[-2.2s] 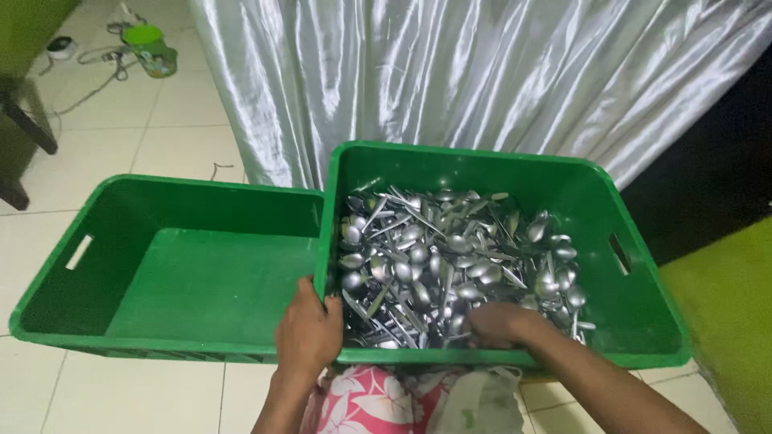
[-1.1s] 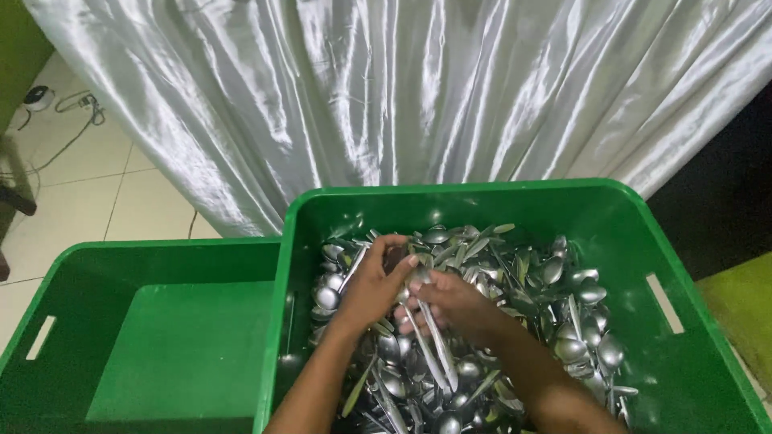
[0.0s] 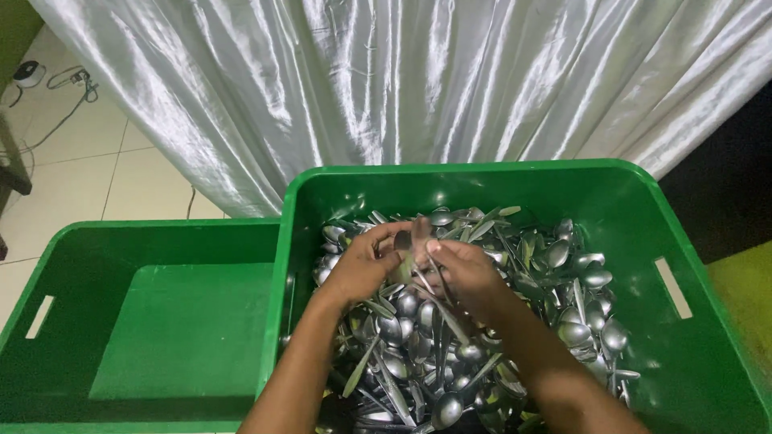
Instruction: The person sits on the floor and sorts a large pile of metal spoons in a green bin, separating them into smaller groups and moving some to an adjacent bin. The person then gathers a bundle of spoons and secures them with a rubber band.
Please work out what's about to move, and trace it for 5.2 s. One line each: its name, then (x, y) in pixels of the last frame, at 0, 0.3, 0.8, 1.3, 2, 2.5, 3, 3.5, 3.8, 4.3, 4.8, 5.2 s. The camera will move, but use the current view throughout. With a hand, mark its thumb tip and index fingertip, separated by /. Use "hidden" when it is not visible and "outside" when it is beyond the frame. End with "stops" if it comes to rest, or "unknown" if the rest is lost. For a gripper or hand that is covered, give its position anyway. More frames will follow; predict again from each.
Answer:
bundle of metal spoons: (437, 289) (448, 273) (434, 302) (500, 270) (494, 279) (468, 285) (512, 232) (529, 270) (508, 258) (495, 262) (430, 319) (432, 314)
left hand: (404, 259)/(413, 228) (391, 255)/(411, 232) (413, 263)/(401, 217) (382, 255)/(380, 230) (379, 245)/(367, 221) (376, 259)/(359, 233) (414, 281)/(402, 281) (425, 296)/(428, 277) (434, 297)/(430, 280) (369, 229)/(378, 223) (383, 248)/(376, 235) (382, 254)/(381, 248)
right hand: (432, 247)/(420, 252) (444, 244)/(443, 230) (420, 249)/(409, 247) (491, 213)/(479, 209) (490, 218)/(473, 217) (456, 291)/(475, 293) (561, 197)/(575, 198) (529, 209)/(528, 193) (484, 248)/(481, 228) (483, 261)/(468, 251) (442, 327)/(422, 286) (420, 292)/(420, 282)

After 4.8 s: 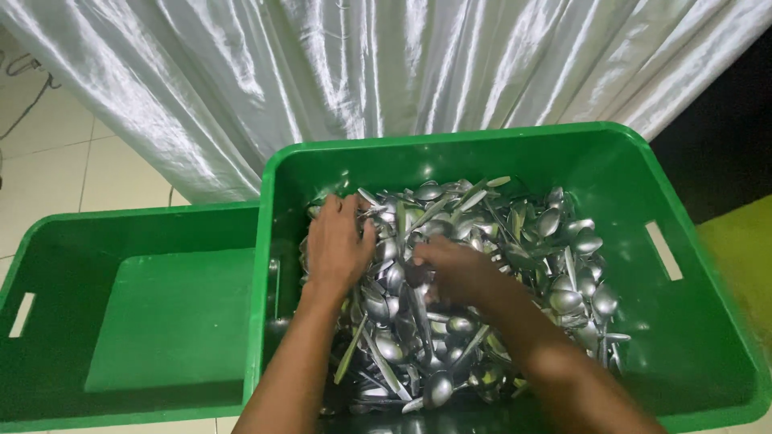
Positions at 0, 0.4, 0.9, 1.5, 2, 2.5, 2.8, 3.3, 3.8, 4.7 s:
bundle of metal spoons: (422, 295) (424, 290) (442, 252) (486, 245) (479, 250) (484, 212) (522, 215) (517, 239) (486, 244) (496, 223)
left hand: (371, 225)/(363, 212) (370, 232)/(369, 226) (406, 229)/(403, 237) (438, 275)/(419, 272) (400, 204)/(401, 199) (448, 228)/(456, 237) (439, 277)/(424, 262) (440, 284)/(430, 284) (422, 213)/(417, 204) (464, 258)/(468, 264)
right hand: (434, 302)/(413, 262) (411, 269)/(411, 258) (424, 236)/(428, 198) (487, 192)/(478, 172) (458, 183)/(459, 195) (496, 177)/(509, 164) (551, 176)/(569, 144) (524, 173)/(524, 160) (464, 201)/(470, 190) (526, 172)/(528, 161)

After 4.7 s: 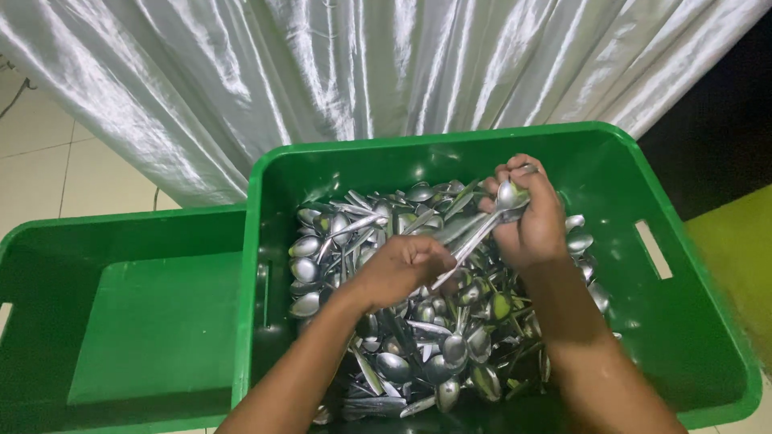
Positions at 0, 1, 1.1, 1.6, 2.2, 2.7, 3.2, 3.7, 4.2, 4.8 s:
bundle of metal spoons: (485, 224) (504, 246) (504, 245) (465, 241) (513, 222) (499, 249) (439, 265) (482, 237) (453, 246) (426, 239)
metal spoon: hidden hidden hidden hidden hidden (341, 184) (378, 196) (440, 181) hidden hidden
metal spoon: hidden hidden hidden hidden hidden (356, 234) (386, 253) (355, 228) (348, 216) (389, 203)
left hand: (453, 260)/(457, 266) (396, 265)/(389, 259) (387, 252)/(385, 249) (410, 246)/(411, 241) (378, 254)/(368, 238) (350, 209)/(347, 208) (391, 226)/(380, 226) (350, 200)/(347, 203) (320, 184)/(321, 192) (384, 207)/(373, 214)
right hand: (514, 173)/(516, 162) (507, 166)/(502, 160) (505, 168)/(503, 162) (451, 192)/(462, 172) (543, 187)/(543, 151) (494, 186)/(490, 164) (404, 251)/(406, 243) (497, 171)/(497, 169) (491, 168)/(479, 153) (440, 205)/(441, 189)

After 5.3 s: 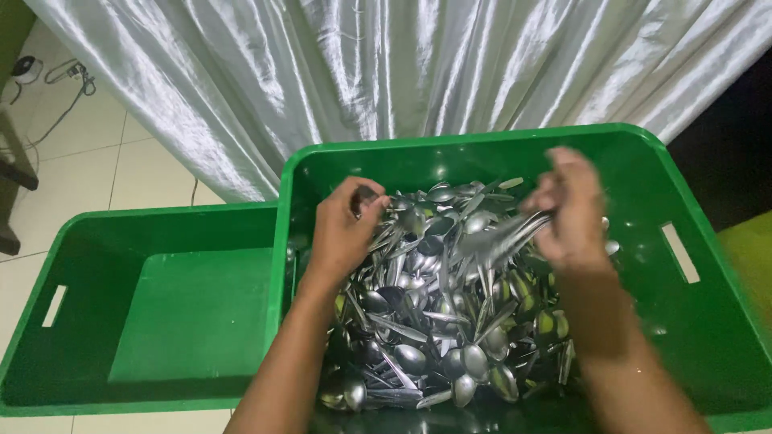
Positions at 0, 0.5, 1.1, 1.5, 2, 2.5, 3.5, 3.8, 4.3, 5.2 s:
bundle of metal spoons: (516, 233) (497, 212) (493, 255) (474, 238) (531, 242) (477, 264) (508, 243) (505, 243) (507, 250) (505, 256)
metal spoon: hidden hidden hidden hidden hidden hidden (380, 232) (422, 269) (404, 253) hidden
left hand: (385, 205)/(381, 196) (444, 223)/(446, 243) (376, 221)/(365, 208) (472, 245)/(457, 227) (382, 239)/(380, 223) (371, 187)/(366, 182) (382, 239)/(378, 236) (420, 271)/(420, 266) (407, 258)/(408, 254) (422, 261)/(407, 253)
right hand: (563, 161)/(564, 149) (533, 175)/(556, 155) (494, 183)/(507, 184) (493, 187)/(507, 168) (560, 165)/(556, 157) (460, 193)/(464, 195) (529, 182)/(535, 167) (528, 164)/(526, 168) (516, 168)/(512, 173) (505, 175)/(501, 176)

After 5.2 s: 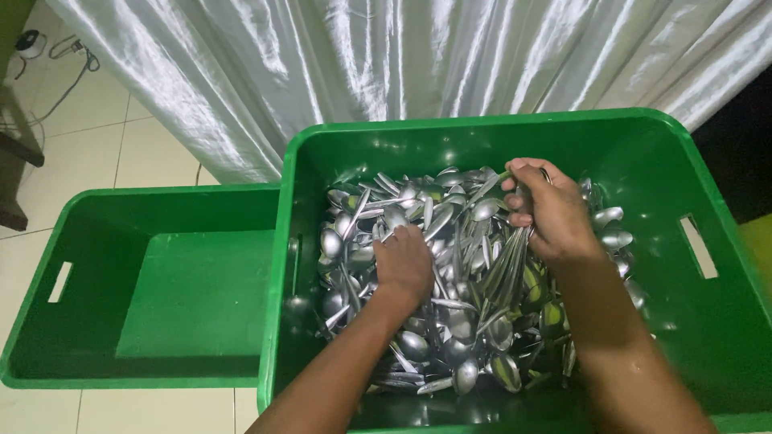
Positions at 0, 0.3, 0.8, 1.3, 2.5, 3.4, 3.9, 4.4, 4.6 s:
bundle of metal spoons: (514, 245) (513, 246) (444, 283) (490, 247) (484, 259) (511, 236) (513, 241) (483, 264) (462, 266)
small metal spoon: hidden (410, 201) (220, 263) (254, 240) stops
metal spoon: hidden hidden (213, 242) hidden (268, 268) stops
left hand: (428, 248)/(413, 240) (417, 234)/(409, 233) (215, 260)/(193, 247) (428, 276)/(416, 252) (368, 190)/(359, 176) (413, 283)/(400, 273) (400, 248)/(401, 230) (416, 230)/(411, 214) (413, 207)/(411, 226)
right hand: (517, 162)/(513, 162) (514, 166)/(510, 164) (434, 287)/(438, 281) (481, 231)/(478, 227) (458, 243)/(454, 245) (510, 171)/(517, 155) (495, 177)/(500, 168) (439, 241)/(442, 224) (430, 233)/(427, 223)

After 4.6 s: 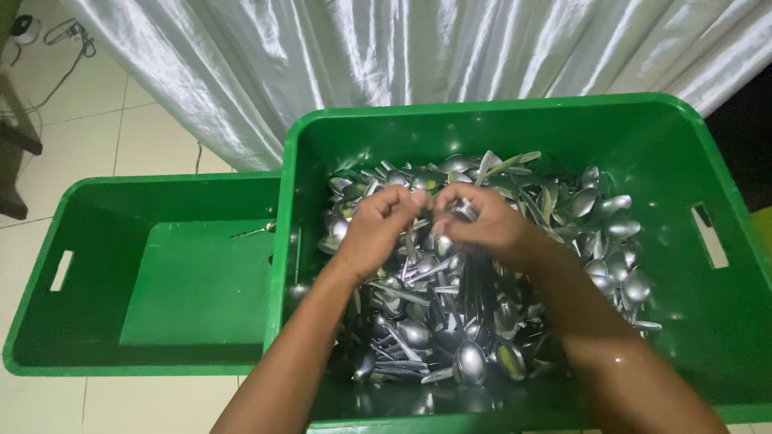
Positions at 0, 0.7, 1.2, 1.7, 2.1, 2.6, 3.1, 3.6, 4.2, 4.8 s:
bundle of metal spoons: (470, 259) (483, 250) (499, 227) (495, 233) (478, 218) (513, 224) (473, 254) (524, 200) (540, 202) (532, 215)
left hand: (420, 199)/(418, 218) (411, 216)/(411, 210) (355, 295)/(354, 291) (352, 199)/(361, 201) (446, 269)/(453, 281) (415, 279)/(409, 279) (427, 250)/(437, 247) (434, 238)/(430, 235) (392, 201)/(393, 198) (406, 261)/(386, 271)
right hand: (438, 225)/(434, 214) (446, 219)/(451, 203) (524, 173)/(509, 144) (467, 181)/(480, 162) (502, 154)/(517, 146) (517, 176)/(535, 143) (462, 175)/(462, 181) (581, 146)/(588, 116) (586, 149)/(588, 115) (561, 158)/(555, 127)

